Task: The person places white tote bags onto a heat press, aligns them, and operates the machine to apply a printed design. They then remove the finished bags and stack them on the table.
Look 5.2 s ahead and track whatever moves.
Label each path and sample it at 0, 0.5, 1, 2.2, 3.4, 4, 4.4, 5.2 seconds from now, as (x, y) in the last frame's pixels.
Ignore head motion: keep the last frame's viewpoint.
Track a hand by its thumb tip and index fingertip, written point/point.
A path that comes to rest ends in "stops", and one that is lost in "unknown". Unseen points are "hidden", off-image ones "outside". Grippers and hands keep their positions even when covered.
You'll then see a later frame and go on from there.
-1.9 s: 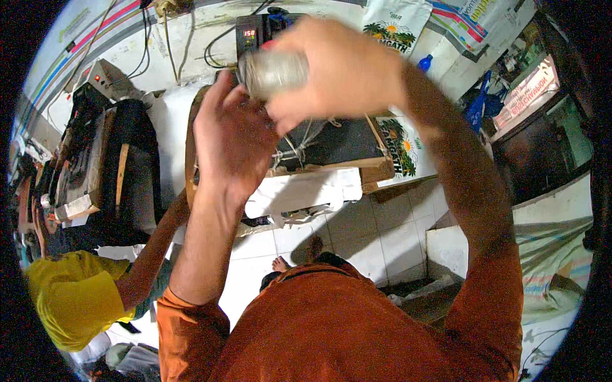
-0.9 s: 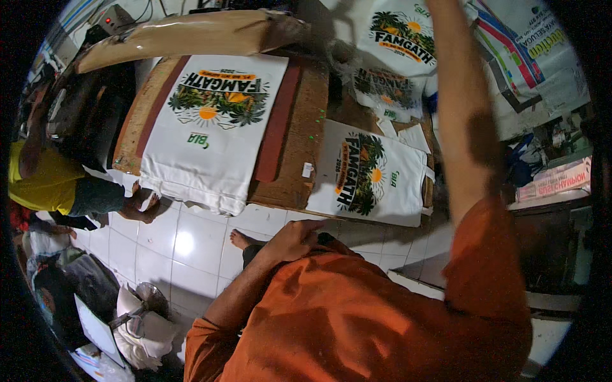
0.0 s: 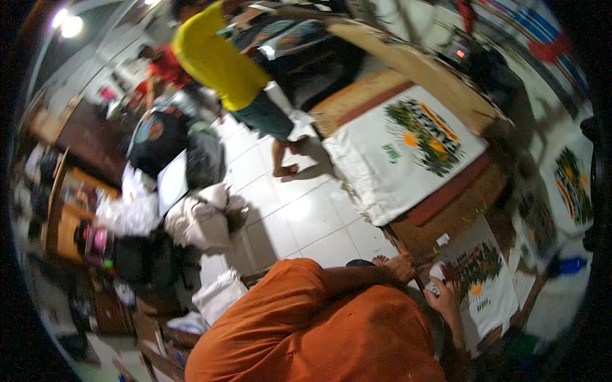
translucent transfer film sheet: (476, 282) (476, 284) (478, 283) (476, 278) (479, 288) (503, 288) (517, 293) hidden
left hand: (415, 275)/(427, 266) (427, 272)/(429, 256) (421, 273)/(424, 253) (421, 275)/(423, 254) (418, 276)/(422, 256) (418, 277)/(421, 258) (417, 276)/(421, 258) (386, 297)/(394, 289)
right hand: (424, 295)/(430, 279) (435, 286)/(442, 271) (432, 283)/(445, 271) (458, 282)/(455, 282) (497, 292)/(494, 290) (515, 311)/(512, 310) (525, 324)/(523, 324) unknown

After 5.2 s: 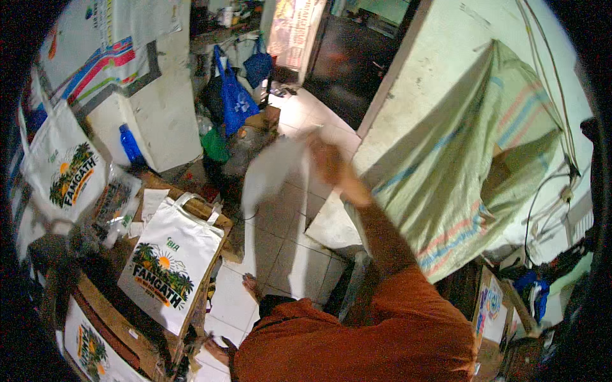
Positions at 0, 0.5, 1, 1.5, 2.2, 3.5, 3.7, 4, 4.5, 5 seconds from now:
printed white FAMGATH tote bag: (98, 353) (98, 353) (98, 353) (98, 353) (132, 328) (109, 204) (102, 159) (100, 139) (92, 160) (84, 167)
left hand: (217, 337)/(204, 336) (259, 331)/(253, 326) (254, 339)/(247, 338) outside outside (174, 345)/(174, 336) (173, 353)/(173, 345) (180, 353)/(177, 345) (177, 345)/(170, 335) (143, 272)/(147, 260)
right hand: (324, 154)/(321, 147) (497, 155)/(503, 153) unknown

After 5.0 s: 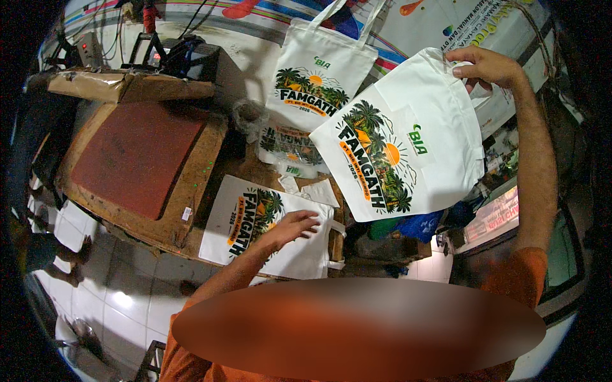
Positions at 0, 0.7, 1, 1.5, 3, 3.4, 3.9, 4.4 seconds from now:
printed white FAMGATH tote bag: (402, 141) (395, 162) (395, 162) (347, 200) (251, 195) stops
left hand: (315, 220)/(316, 215) (329, 194)/(329, 200) (322, 192)/(323, 198) (270, 214)/(268, 218) outside outside outside unknown
right hand: (454, 74)/(446, 59) (452, 99)/(442, 94) (450, 103)/(441, 97) (407, 172)/(402, 169) (219, 261)/(215, 261) (180, 307)/(176, 306) (164, 360)/(158, 359) (123, 370)/(112, 370)

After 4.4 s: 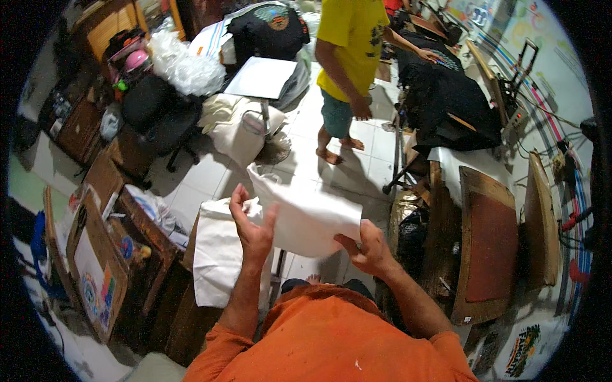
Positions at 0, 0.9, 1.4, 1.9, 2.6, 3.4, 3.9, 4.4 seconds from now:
heat press upper platen with lever: (541, 220) (541, 220) (541, 220) (541, 220) (541, 220) (541, 220) (526, 226) (510, 231)
blank white tote bag: (306, 218) (453, 234) (480, 246) (466, 249) (465, 255) (484, 249) stops
left hand: (280, 208)/(256, 187) (435, 203)/(434, 187) (511, 210)/(509, 209) (479, 231)/(486, 228) (490, 215)/(493, 208) (472, 237)/(487, 229) (467, 254)/(483, 243) (498, 233)/(515, 221)
right hand: (342, 243)/(337, 228) (447, 278)/(448, 276) (499, 293)/(500, 299) (488, 275)/(493, 278) (488, 290)/(483, 298) (475, 285)/(488, 291) unknown

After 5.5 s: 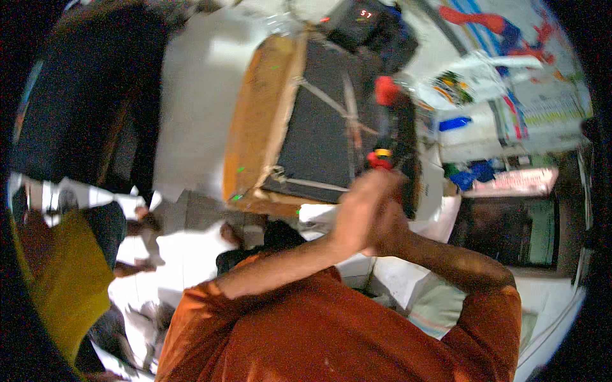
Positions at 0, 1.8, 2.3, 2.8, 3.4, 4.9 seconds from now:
heat press upper platen with lever: (339, 124) hidden (440, 106) stops
blank white tote bag: (320, 218) (320, 218) (320, 218) (320, 218) (320, 218) (376, 163)
left hand: (392, 203)/(394, 187) (269, 306)/(268, 296) (297, 236)/(289, 217) (293, 245)/(291, 238) (205, 256)/(205, 253) (303, 225)/(299, 215)

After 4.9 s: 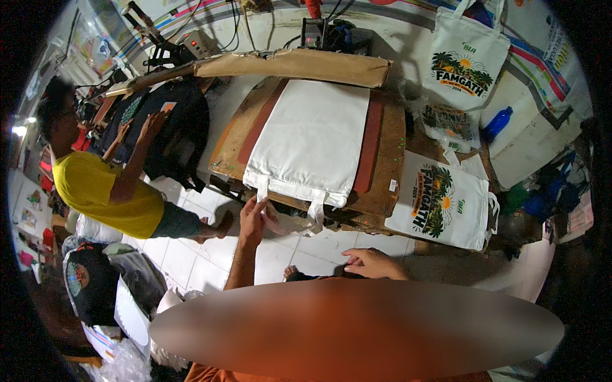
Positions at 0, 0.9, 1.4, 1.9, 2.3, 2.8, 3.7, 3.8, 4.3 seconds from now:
blank white tote bag: (308, 141) (252, 174) (228, 179) (274, 205) (313, 149) (320, 157) (316, 140) stops
left hand: (264, 200)/(267, 195) (241, 230)/(254, 213) (187, 159)/(192, 146) (229, 181)/(236, 153) (276, 107)/(271, 100) (298, 118)/(296, 95) (298, 162)/(301, 134) (303, 161)/(302, 135) (335, 149)/(333, 120)
right hand: (347, 267)/(344, 253) (241, 161)/(235, 140) (277, 209)/(284, 175) (336, 238)/(339, 206) (359, 135)/(370, 129) (352, 125)/(364, 109) (358, 193)/(370, 202) (359, 192)/(371, 195) (317, 181)/(336, 162)

